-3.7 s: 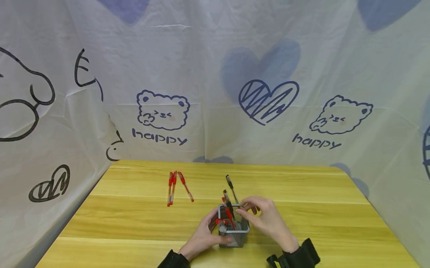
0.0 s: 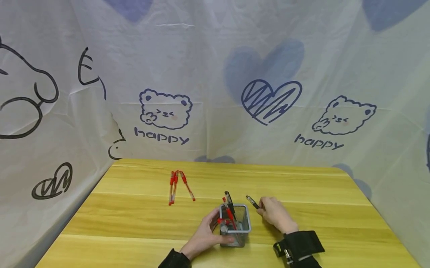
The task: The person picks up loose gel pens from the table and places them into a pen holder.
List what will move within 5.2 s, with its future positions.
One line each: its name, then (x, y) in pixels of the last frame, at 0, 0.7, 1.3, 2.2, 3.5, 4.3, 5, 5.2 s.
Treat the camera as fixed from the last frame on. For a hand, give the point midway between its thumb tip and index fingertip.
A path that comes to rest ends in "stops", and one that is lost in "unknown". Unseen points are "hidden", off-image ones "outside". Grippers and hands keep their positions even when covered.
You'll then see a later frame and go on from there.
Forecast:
black gel pen: (257, 206) (262, 212) (262, 210) (268, 188) (250, 195) (236, 204) stops
left hand: (230, 216) (230, 216) (230, 216) (230, 217) (230, 215) (224, 208) stops
right hand: (256, 206) (256, 209) (256, 205) (263, 183) (247, 191) (239, 205) (234, 209) (234, 210)

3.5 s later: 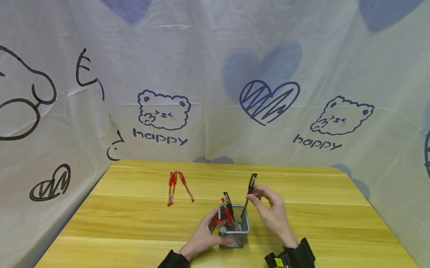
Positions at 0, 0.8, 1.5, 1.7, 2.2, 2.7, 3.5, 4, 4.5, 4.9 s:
black gel pen: (249, 196) (236, 204) stops
left hand: (229, 216) (223, 209) (223, 209) (222, 206) (205, 190) (187, 182) (187, 182) (185, 185) (185, 179) (187, 176)
right hand: (245, 191) (238, 206) (233, 210) stops

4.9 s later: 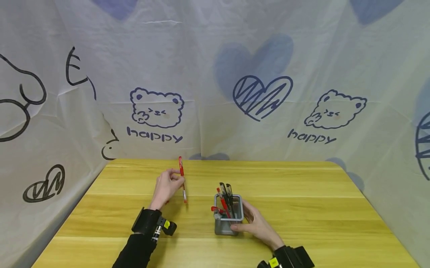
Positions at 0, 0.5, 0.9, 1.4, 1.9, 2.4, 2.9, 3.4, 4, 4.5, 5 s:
red gel pen: (183, 179) (185, 174) (197, 171) (219, 174) (232, 182) (237, 190) (238, 197) stops
left hand: (183, 173) (185, 169) (197, 167) (218, 170) (230, 178) (234, 185) (209, 174) (181, 189) stops

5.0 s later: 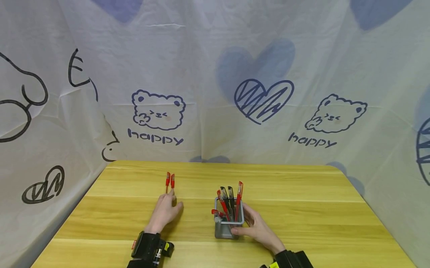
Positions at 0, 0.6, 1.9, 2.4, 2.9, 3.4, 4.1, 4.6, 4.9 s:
red gel pen: (173, 188) (175, 202) (174, 206) (175, 204) (181, 202) (185, 196) (185, 185) (196, 182) (214, 182)
left hand: (178, 193) (175, 204) (173, 205) (177, 202) (182, 199) (185, 194) (187, 185) (196, 182) (213, 180)

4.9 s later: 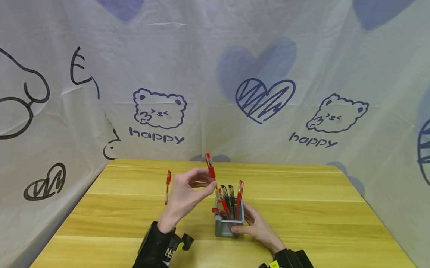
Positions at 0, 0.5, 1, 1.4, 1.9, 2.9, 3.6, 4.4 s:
red gel pen: (215, 181) (231, 190) (236, 210) stops
red gel pen: (167, 188) (167, 188) (167, 188) (167, 188) (167, 185) (174, 201) (169, 204) (169, 198)
left hand: (213, 178) (230, 188) (206, 181) (176, 188) (176, 192) (173, 202) (171, 202) (174, 196)

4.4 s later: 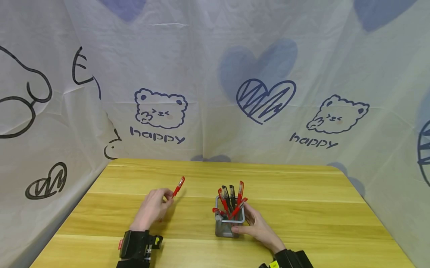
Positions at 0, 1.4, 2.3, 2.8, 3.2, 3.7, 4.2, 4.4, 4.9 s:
red gel pen: (171, 198) (182, 192) (186, 181) (192, 178) (202, 181) (217, 191) (225, 196) (227, 197) (235, 201)
left hand: (175, 196) (183, 192) (187, 181) (194, 177) (202, 180) (216, 187) (224, 193) (226, 195) (232, 200)

